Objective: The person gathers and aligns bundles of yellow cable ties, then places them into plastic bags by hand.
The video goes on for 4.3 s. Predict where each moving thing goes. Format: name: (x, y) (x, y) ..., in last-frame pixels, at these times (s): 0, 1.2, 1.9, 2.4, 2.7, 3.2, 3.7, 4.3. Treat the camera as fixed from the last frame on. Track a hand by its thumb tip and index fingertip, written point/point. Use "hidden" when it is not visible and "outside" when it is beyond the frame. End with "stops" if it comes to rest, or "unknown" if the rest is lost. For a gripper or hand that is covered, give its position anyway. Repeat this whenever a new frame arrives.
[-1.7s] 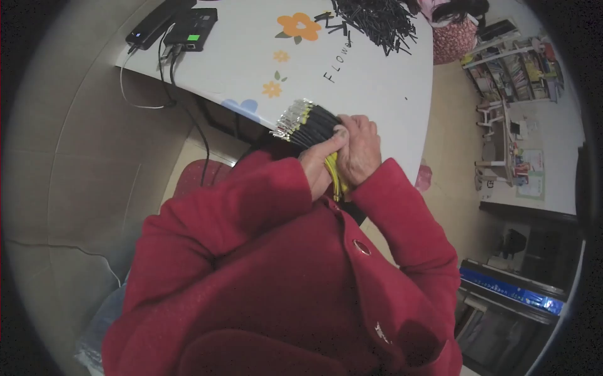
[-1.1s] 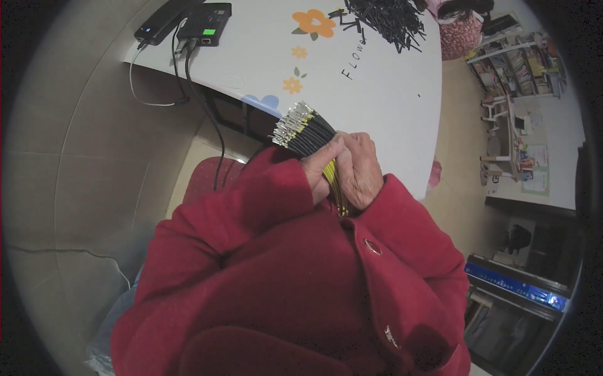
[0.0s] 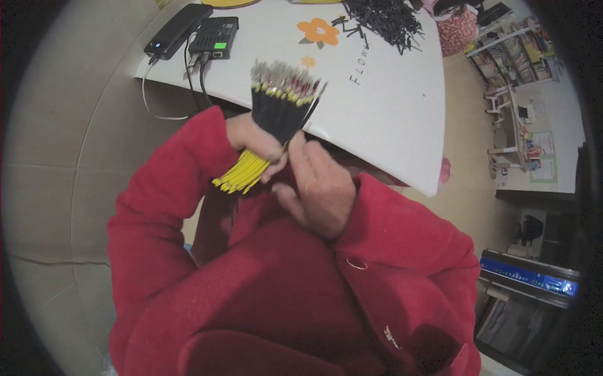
bundle of yellow wires with black sleeves: (273, 127) (313, 181) (324, 177) (309, 168) (283, 154) (239, 142) (245, 135) (268, 142)
left hand: (269, 160)/(275, 173) (277, 199)/(284, 192) (333, 130)/(342, 101) (316, 123)/(315, 115) (284, 182)/(300, 177) (244, 163)/(258, 162) (253, 158)/(271, 155) (282, 167)/(295, 161)
right hand: (278, 174)/(292, 133) (321, 167)/(326, 171) (318, 113)/(324, 97) (300, 117)/(295, 88) (329, 100)/(326, 79) (279, 97)/(278, 97) (261, 111)/(257, 109) (285, 137)/(284, 113)

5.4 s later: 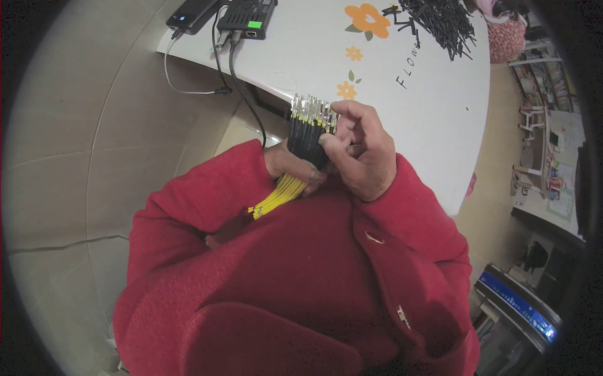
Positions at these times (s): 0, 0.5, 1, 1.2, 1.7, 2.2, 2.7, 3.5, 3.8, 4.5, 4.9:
bundle of yellow wires with black sleeves: (307, 150) (298, 153) (299, 150) (303, 150) (310, 149) (313, 150) (320, 153) (236, 128) (231, 120) (253, 106) (310, 125)
thin clear rubber band: (284, 82) (284, 82) (284, 82) (284, 82) (284, 82) (284, 82) (284, 82) (284, 82) (284, 82) (296, 114) (347, 126)
left hand: (323, 180)/(323, 176) (300, 181)/(326, 163) (299, 176)/(319, 167) (312, 176)/(322, 175) (322, 176)/(329, 175) (313, 183)/(328, 173) (330, 178)/(328, 181) (248, 154)/(266, 133) (243, 144)/(260, 126) (261, 128)/(299, 95) (312, 155)/(349, 137)
right hand: (325, 137)/(333, 109) (352, 140)/(348, 135) (334, 143)/(327, 139) (332, 143)/(331, 138) (332, 146)/(339, 125) (336, 148)/(343, 141) (338, 140)/(351, 128) (309, 95)/(308, 96) (290, 93)/(290, 96) (311, 107)/(314, 117) (360, 116)/(355, 118)

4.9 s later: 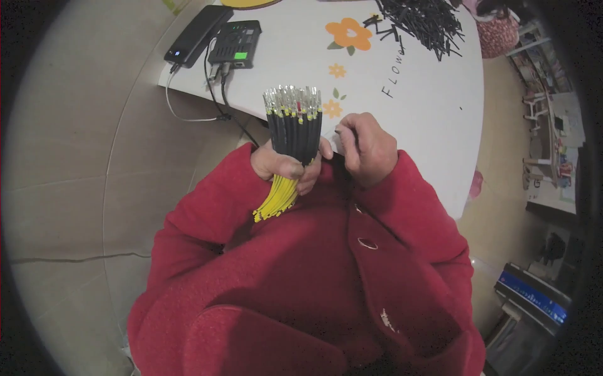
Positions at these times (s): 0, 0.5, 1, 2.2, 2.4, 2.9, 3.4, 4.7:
bundle of yellow wires with black sleeves: (294, 147) (354, 168) (394, 198) (363, 160) (369, 163) (387, 165) (384, 151) (397, 170)
thin clear rubber band: (332, 143) (362, 167) (394, 194) (370, 154) (374, 158) (386, 157) (389, 145) (401, 165)
left hand: (296, 174)/(333, 154) (362, 200)/(379, 185) (375, 221)/(372, 211) (369, 191)/(384, 176) (372, 194)/(373, 184) (386, 198)/(379, 185) (392, 184)/(392, 177) (388, 208)/(414, 184)
right hand: (345, 132)/(341, 134) (434, 122)/(408, 98) (409, 226)/(410, 115) (418, 204)/(412, 199) (418, 177)/(420, 195) (407, 96)/(392, 107) (447, 136)/(410, 103) (431, 184)/(407, 116)

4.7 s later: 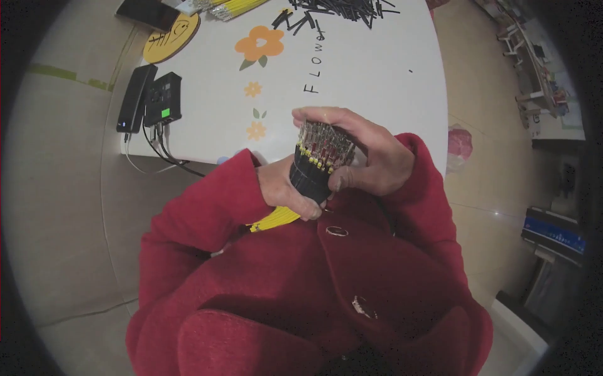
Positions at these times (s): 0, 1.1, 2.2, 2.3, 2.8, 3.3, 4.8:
bundle of yellow wires with black sleeves: (310, 180) (317, 194) (323, 208) (323, 208) (321, 208) (306, 216) (337, 224)
thin clear rubber band: (309, 176) (314, 186) hidden hidden hidden (309, 214) (338, 220)
left hand: (318, 220)/(353, 181) (334, 190)/(335, 183) (330, 198)/(343, 223) (328, 185)/(346, 221) (322, 192)/(347, 208) (303, 205)/(329, 223) (331, 246)/(344, 230)
right hand: (334, 193)/(305, 119) (316, 194)/(289, 149) (327, 192)/(331, 173) (331, 194)/(331, 171) (335, 196)/(331, 171) unknown

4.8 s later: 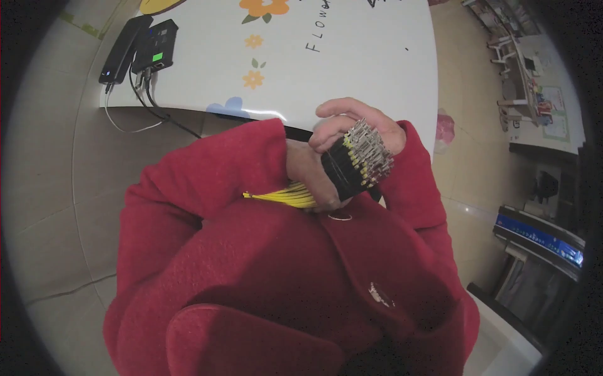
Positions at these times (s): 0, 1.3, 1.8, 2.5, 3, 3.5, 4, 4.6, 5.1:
bundle of yellow wires with black sleeves: (339, 175) (322, 151) (325, 153) (328, 135) (326, 109) (323, 88) (334, 70) (381, 20) (369, 27)
thin clear rubber band: (340, 171) (324, 144) (325, 146) (328, 130) (326, 103) (327, 73) (336, 59) (384, 7) (369, 2)
left hand: (328, 204)/(341, 188) (336, 181)/(322, 182) (335, 183)/(326, 182) (337, 166)/(332, 158) (339, 142)/(349, 136) (347, 113)/(339, 114) (340, 90)/(346, 108) (407, 31)/(404, 34) (413, 57)/(406, 51)
right hand: (363, 146)/(318, 112) (352, 127)/(341, 108) (356, 131)/(344, 114) (348, 156)/(370, 65) (333, 102)/(351, 47) (355, 81)/(321, 70) (355, 70)/(331, 54) (350, 74)/(350, 55) (373, 77)/(386, 43)

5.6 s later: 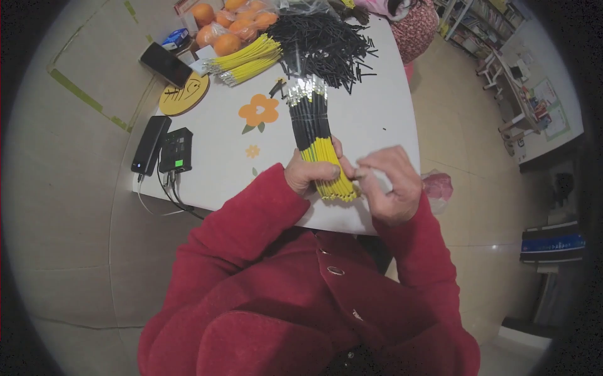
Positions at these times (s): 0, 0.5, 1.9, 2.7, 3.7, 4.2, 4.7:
bundle of yellow wires with black sleeves: (314, 137) (324, 163) (327, 166) (328, 162) (326, 159) (318, 152) (319, 153)
thin clear rubber band: (309, 118) (327, 148) (333, 152) (334, 148) (330, 142) (321, 132) (320, 133)
left hand: (336, 174)/(341, 154) (336, 207)/(341, 187) (331, 205)/(338, 194) (338, 200)/(335, 190) (335, 196)/(333, 183) (334, 180)/(338, 183) (334, 183)/(334, 177)
right hand: (358, 175)/(354, 166) (349, 122)/(348, 98) (354, 132)/(347, 135) (356, 136)/(355, 124) (350, 134)/(350, 121) (332, 159)/(333, 152) (341, 157)/(333, 155)

